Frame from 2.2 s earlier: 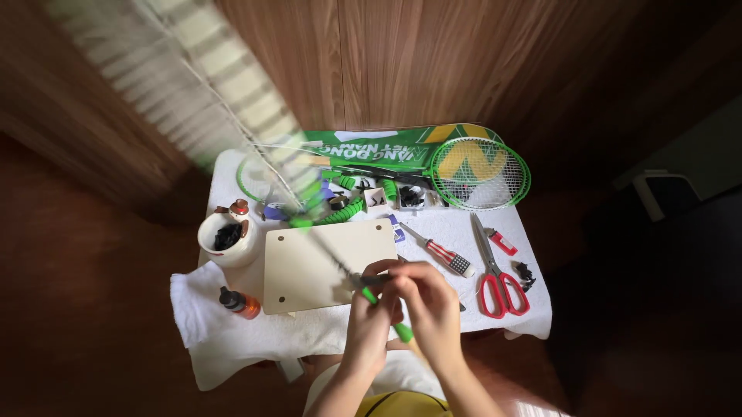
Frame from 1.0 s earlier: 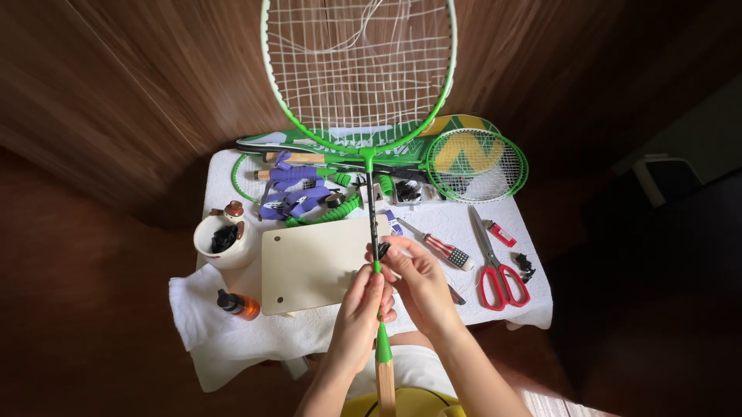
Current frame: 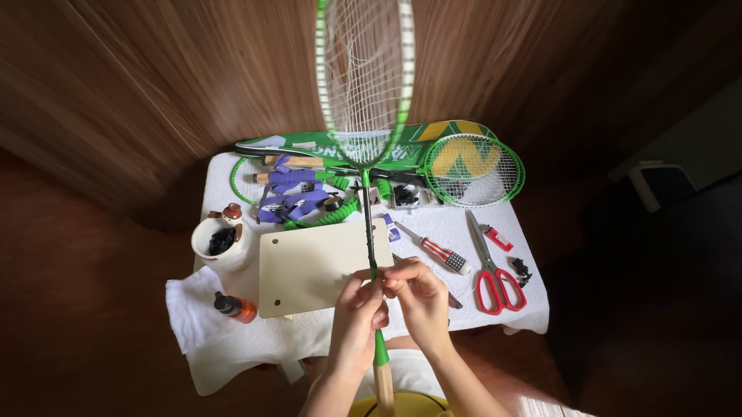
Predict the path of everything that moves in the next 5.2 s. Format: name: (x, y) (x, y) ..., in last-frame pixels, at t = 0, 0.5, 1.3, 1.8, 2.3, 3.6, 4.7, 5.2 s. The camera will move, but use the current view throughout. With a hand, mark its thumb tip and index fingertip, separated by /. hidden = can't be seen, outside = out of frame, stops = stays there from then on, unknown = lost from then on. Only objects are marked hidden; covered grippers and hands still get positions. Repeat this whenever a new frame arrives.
green and white badminton racket with bare wooden handle: (365, 173) (374, 165) (381, 180) (391, 168) (391, 173) (308, 171) (355, 180) (379, 184)
small crumpled piece of black tape: (381, 273) (385, 262) (389, 271) (393, 254) hidden (519, 262) hidden hidden
left hand: (380, 286)/(383, 278) (384, 285)/(395, 276) (385, 288)/(383, 282) (380, 281)/(385, 275) (379, 283)/(385, 281) (338, 285)/(336, 276) (363, 292)/(382, 294) (374, 297)/(385, 303)
right hand: (388, 281)/(389, 279) (394, 262)/(385, 252) (393, 273)/(394, 267) (401, 258)/(396, 252) (387, 275)/(386, 273) (527, 255)/(544, 246) (485, 247)/(486, 239) (395, 285)/(388, 276)

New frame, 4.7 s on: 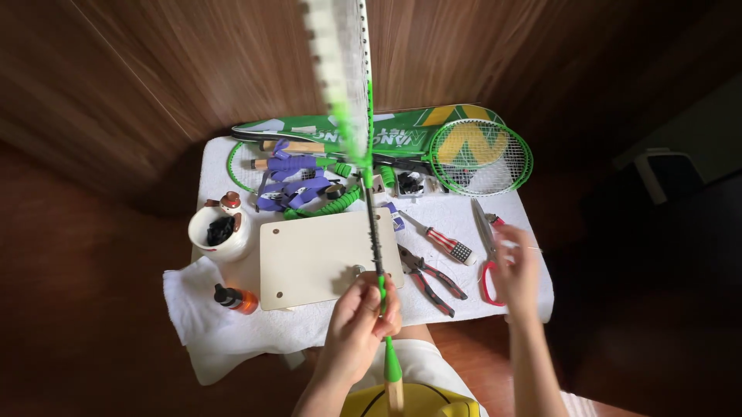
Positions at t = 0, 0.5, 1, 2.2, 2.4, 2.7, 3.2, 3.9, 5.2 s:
green and white badminton racket with bare wooden handle: (366, 169) (393, 175) (396, 169) (366, 148) (366, 160) (367, 142) (361, 147) (381, 118) (404, 116)
long strip of black tape: hidden hidden hidden hidden hidden hidden (400, 249) (406, 248) (418, 253)
left hand: (374, 289)/(394, 290) (387, 294)/(397, 300) (395, 292)/(407, 290) (380, 301)/(405, 309) (391, 291)/(414, 300) (395, 275)/(419, 272) (392, 262)/(402, 242) (396, 256)/(400, 240) (398, 256)/(402, 247)
right hand: (497, 240)/(498, 231) (408, 282)/(401, 272) (405, 277)/(409, 270) (546, 245)/(544, 243) (482, 262)/(474, 270) (411, 349)/(393, 334) (415, 317)/(408, 306) (423, 327)/(401, 328) (441, 328)/(417, 345)

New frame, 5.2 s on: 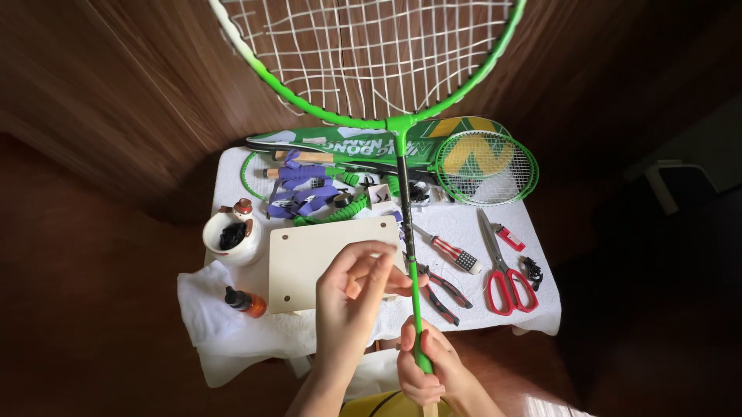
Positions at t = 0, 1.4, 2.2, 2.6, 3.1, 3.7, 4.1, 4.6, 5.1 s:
green and white badminton racket with bare wooden handle: (400, 127) (396, 135) (367, 139) (394, 160) (389, 140) (391, 147) (398, 140) (411, 152) (376, 151)
long strip of black tape: (409, 257) (400, 246) (382, 244) (396, 251) (397, 247) (398, 242) (401, 245) (407, 250) (389, 249)
left hand: (389, 259)/(395, 251) (371, 246)/(392, 246) (376, 248)/(382, 245) (390, 254)/(393, 256) (389, 244)/(395, 245) (395, 247)/(391, 251) (397, 248)/(401, 258) (369, 264)/(406, 253) (398, 257)/(388, 248)
right hand: (434, 332)/(411, 349) (420, 310)/(417, 343) (410, 317)/(407, 351) (396, 311)/(388, 303) (418, 309)/(403, 328) (400, 308)/(393, 306) (414, 310)/(397, 317) (420, 321)/(418, 333) (395, 311)/(403, 297)

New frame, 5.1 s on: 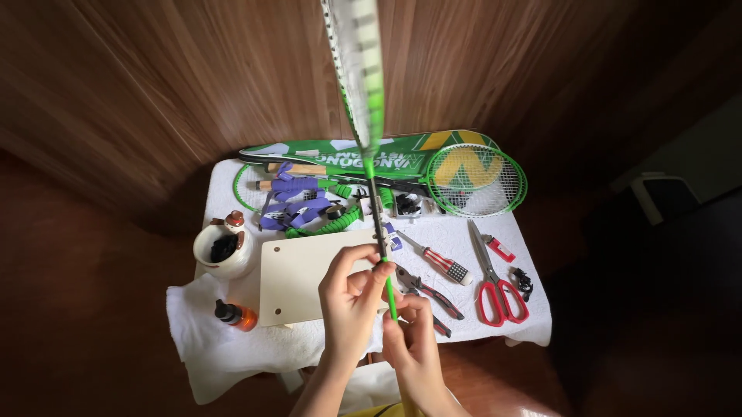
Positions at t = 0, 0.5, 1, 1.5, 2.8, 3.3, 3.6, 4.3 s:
green and white badminton racket with bare wooden handle: (369, 162) (327, 157) (385, 154) (376, 164) (361, 157) (361, 165) (364, 172) (377, 173)
long strip of black tape: (381, 258) (349, 252) (375, 261) (369, 266) (369, 259) (351, 257) (361, 261) (364, 267)
left hand: (390, 267)/(380, 258) (344, 247)/(352, 255) (342, 259)/(380, 258) (370, 270)/(369, 263) (362, 261)/(363, 257) (364, 257)/(369, 259) (368, 257)/(368, 257) (358, 264)/(374, 268)
right hand: (389, 321)/(396, 306) (376, 326)/(374, 325) (407, 335)/(394, 339) (393, 326)/(376, 330) (392, 328)/(382, 341) (393, 324)/(378, 341) (393, 314)/(387, 301) (403, 314)/(385, 323)

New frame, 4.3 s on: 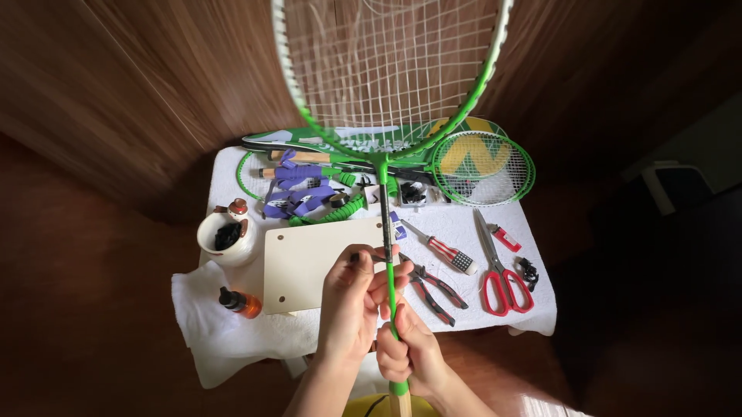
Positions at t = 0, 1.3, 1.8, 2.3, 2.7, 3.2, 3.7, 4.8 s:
green and white badminton racket with bare wooden handle: (381, 162) (401, 161) (386, 176) (408, 168) (391, 162) (365, 162) (366, 163) (364, 179)
long strip of black tape: (368, 257) (378, 267) (360, 275) (369, 271) (366, 272) (341, 262) (345, 252) (334, 261)
left hand: (361, 254)/(377, 259) (389, 262)/(385, 266) (367, 269)/(372, 270) (363, 268)/(380, 248) (386, 270)/(386, 258) (365, 247)/(368, 249) (369, 251)/(366, 239) (361, 252)/(369, 254)
right hand: (407, 306)/(388, 314) (399, 317)/(382, 315) (404, 323)/(389, 338) (411, 319)/(410, 339) (421, 317)/(380, 299) (395, 308)/(380, 324) (394, 305)/(394, 334) (390, 310)/(395, 344)

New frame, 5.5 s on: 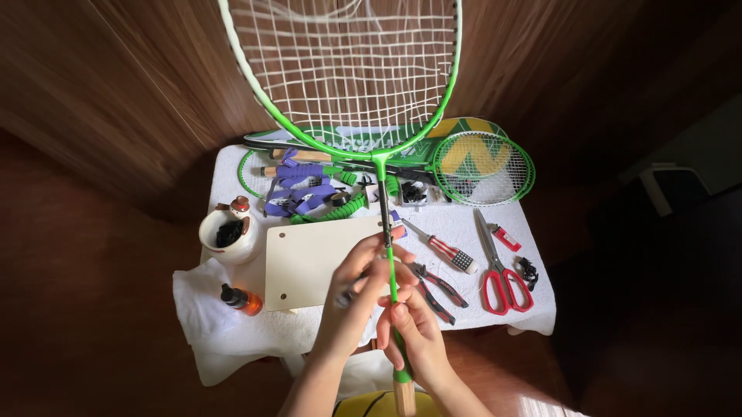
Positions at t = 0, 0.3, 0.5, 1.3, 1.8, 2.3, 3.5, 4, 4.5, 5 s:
green and white badminton racket with bare wooden handle: (380, 160) (369, 166) (361, 168) (390, 176) (391, 174) (390, 176) (438, 166) (381, 174) (369, 177) (362, 177)
long strip of black tape: (350, 290) (362, 282) (352, 277) (372, 293) (383, 277) (377, 262) (360, 202) (401, 277) (406, 295) (415, 288)
left hand: (386, 259)/(399, 234) (366, 250)/(372, 241) (358, 240)/(364, 240) (388, 267)/(389, 255) (385, 251)/(390, 256) (383, 236)/(391, 251) (357, 203)/(367, 206) (405, 281)/(399, 246) (409, 295)/(384, 244) (419, 299)/(378, 240)
right hand: (400, 305)/(385, 305) (397, 308)/(382, 316) (393, 310)/(378, 323) (407, 317)/(389, 326) (396, 309)/(392, 301) (399, 305)/(394, 305) (429, 302)/(411, 304) (404, 288)/(385, 277) (408, 308)/(410, 275) (424, 287)/(418, 280)

